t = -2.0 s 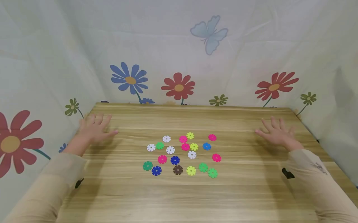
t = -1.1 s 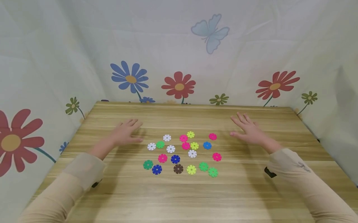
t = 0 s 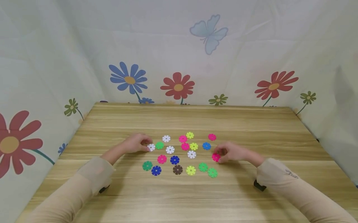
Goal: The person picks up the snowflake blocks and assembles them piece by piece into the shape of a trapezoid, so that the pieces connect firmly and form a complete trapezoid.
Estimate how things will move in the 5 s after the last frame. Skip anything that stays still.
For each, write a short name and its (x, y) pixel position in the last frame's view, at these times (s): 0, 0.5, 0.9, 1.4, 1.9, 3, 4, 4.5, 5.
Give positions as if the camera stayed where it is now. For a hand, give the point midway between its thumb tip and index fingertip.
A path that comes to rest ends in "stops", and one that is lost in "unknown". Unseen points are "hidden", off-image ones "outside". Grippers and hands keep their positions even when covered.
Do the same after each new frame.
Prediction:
white snowflake block: (151, 147) (151, 147) (151, 147) (158, 143) (169, 142) (179, 145) (181, 145) (178, 148) (170, 148)
pink snowflake block: (216, 157) (217, 157) (217, 157) (212, 148) (199, 143) (187, 145) (188, 145) (185, 147) (177, 148)
left hand: (149, 146) (149, 146) (148, 145) (155, 141) (165, 141) (176, 145) (177, 145) (181, 146) (175, 148)
right hand: (211, 157) (211, 157) (212, 156) (206, 147) (194, 141) (183, 141) (184, 141) (182, 144) (184, 147)

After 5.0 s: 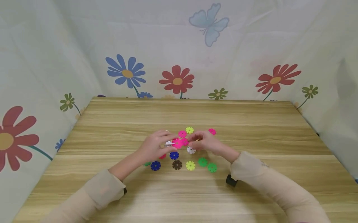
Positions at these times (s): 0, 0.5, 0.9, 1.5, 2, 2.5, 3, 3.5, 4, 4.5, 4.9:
pink snowflake block: (177, 143) (175, 144) (175, 144) (176, 143) (179, 144) (180, 145) (180, 146) (175, 146) (170, 145) stops
white snowflake block: (191, 150) (191, 150) (192, 149) (191, 142) (189, 143) (189, 145) (188, 145) (183, 145) (177, 144) stops
right hand: (184, 142) (186, 148) (187, 148) (188, 140) (186, 140) (186, 142) (185, 143) (183, 142) (197, 131) (191, 138) (189, 140)

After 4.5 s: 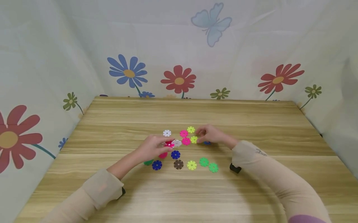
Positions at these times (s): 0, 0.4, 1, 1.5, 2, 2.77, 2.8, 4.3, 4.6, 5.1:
yellow snowflake block: (194, 139) (194, 140) (194, 137) (192, 134) (189, 138) (188, 141) (188, 141) (183, 139) stops
right hand: (192, 137) (190, 139) (191, 136) (190, 131) (187, 135) (186, 137) (186, 137) (194, 133) (200, 136) (201, 140)

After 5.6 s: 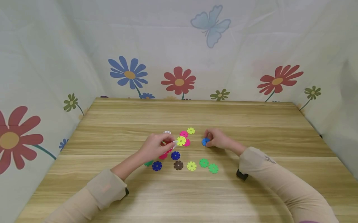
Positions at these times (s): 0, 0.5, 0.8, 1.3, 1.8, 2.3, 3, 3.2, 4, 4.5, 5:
pink snowflake block: (169, 151) (169, 151) (169, 151) hidden hidden hidden (173, 155) (174, 158) (167, 154) stops
white snowflake block: (175, 144) (175, 145) (176, 144) (177, 144) (178, 145) (178, 145) (180, 150) (180, 152) (171, 149) stops
yellow snowflake block: (182, 141) (182, 141) (183, 142) (184, 143) (184, 145) (184, 144) (185, 143) (184, 145) (175, 141) stops
light blue snowflake block: (206, 142) (201, 139) (196, 139) (193, 141) (192, 143) (191, 142) (189, 139) (188, 140) (177, 136) (174, 135) (175, 135)
right hand: (201, 141) (197, 138) (192, 138) (189, 140) (188, 142) (187, 140) (185, 137) (184, 137) (197, 150) (198, 160) (199, 162)

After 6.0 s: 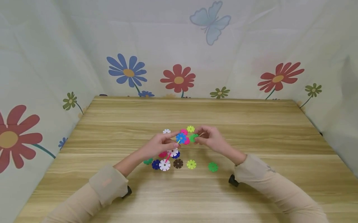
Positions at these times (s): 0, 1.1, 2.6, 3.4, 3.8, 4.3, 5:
white snowflake block: (164, 165) (160, 163) (165, 156) (165, 150) (165, 163) (174, 179) (168, 177)
pink snowflake block: (168, 158) (165, 156) (171, 150) (170, 144) (168, 156) (175, 171) (170, 170)
white snowflake block: (173, 152) (171, 151) (177, 145) (175, 140) (175, 150) (178, 163) (172, 163)
yellow snowflake block: (178, 144) (177, 144) (182, 138) (181, 136) (179, 143) (179, 156) (174, 157)
light blue snowflake block: (181, 138) (182, 139) (188, 134) (188, 133) (184, 138) (182, 148) (177, 147)
green snowflake block: (194, 138) (190, 138) (195, 133) (196, 133) (191, 137) (186, 144) (184, 146)
left hand: (177, 136) (177, 137) (178, 134) (171, 130) (176, 132) (182, 142) (180, 146)
right hand: (190, 137) (186, 139) (190, 134) (190, 134) (186, 137) (183, 142) (205, 130)

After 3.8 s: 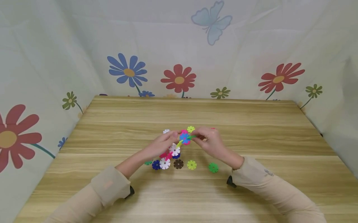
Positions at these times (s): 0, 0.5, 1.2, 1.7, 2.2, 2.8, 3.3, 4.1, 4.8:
white snowflake block: (165, 164) (175, 180) (168, 178) (164, 178) (165, 178) (165, 173) (165, 169) (164, 168) (163, 167)
pink snowflake block: (169, 157) (176, 172) (170, 171) (167, 171) (167, 171) (168, 168) stops
white snowflake block: (175, 150) (178, 163) (172, 163) (170, 165) (170, 165) (171, 162) (171, 160) (170, 161) hidden
yellow snowflake block: (180, 144) (179, 156) (175, 157) (172, 159) (173, 159) (174, 158) (175, 157) (173, 159) (173, 160)
light blue snowflake block: (185, 138) (183, 148) (177, 148) (176, 150) (176, 150) (178, 148) stops
green snowflake block: (192, 137) (187, 144) (185, 146) (184, 148) (185, 149) stops
pink snowflake block: (213, 131) (213, 131) (213, 131) (213, 131) (214, 133) (205, 136) (198, 144) (196, 147) (195, 147)
left hand: (177, 132) (183, 142) (180, 146) (180, 148) (180, 149) (182, 148) stops
right hand: (187, 137) (183, 142) (205, 130) (207, 130) (209, 133) (200, 135) (193, 142) (192, 147) (190, 148)

